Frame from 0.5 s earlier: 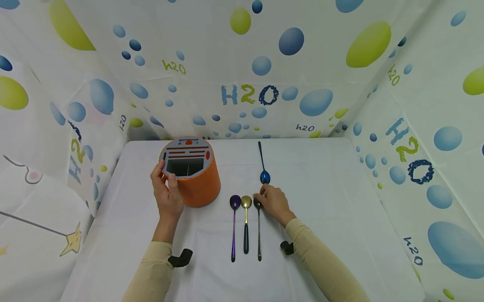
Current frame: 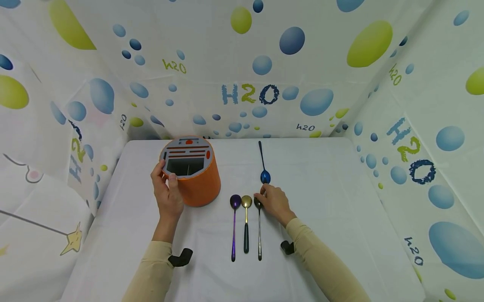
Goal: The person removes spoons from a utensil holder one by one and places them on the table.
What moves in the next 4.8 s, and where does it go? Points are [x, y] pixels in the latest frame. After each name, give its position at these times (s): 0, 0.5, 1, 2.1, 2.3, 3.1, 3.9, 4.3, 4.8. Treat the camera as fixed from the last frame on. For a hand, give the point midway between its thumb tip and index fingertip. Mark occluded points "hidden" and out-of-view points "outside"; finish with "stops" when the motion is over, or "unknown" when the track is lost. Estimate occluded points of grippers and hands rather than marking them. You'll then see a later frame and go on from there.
right hand: [252, 195] [252, 192] [255, 180] [257, 176] [257, 176] [259, 176] [258, 180] [259, 179] [263, 172]

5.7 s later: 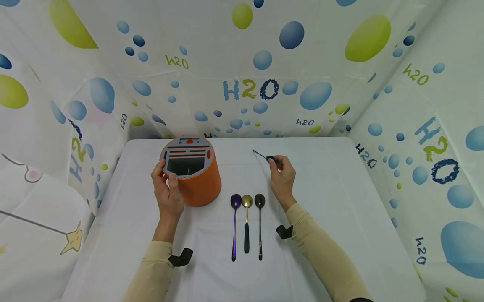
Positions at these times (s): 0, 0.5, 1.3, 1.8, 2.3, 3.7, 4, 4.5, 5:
blue long-handled spoon: [264, 157] [266, 158] [270, 165] [274, 175] [275, 185] [275, 221] [274, 224] [275, 229] [274, 231]
right hand: [265, 159] [267, 155] [269, 155] [271, 156] [268, 160] [263, 186] [262, 186] [263, 191] [263, 195]

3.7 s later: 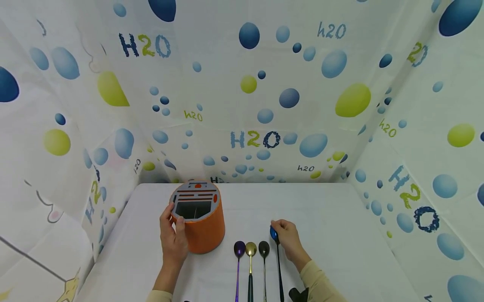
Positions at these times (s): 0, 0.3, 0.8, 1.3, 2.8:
blue long-handled spoon: [278, 263] [278, 267] [279, 272] [278, 274] hidden

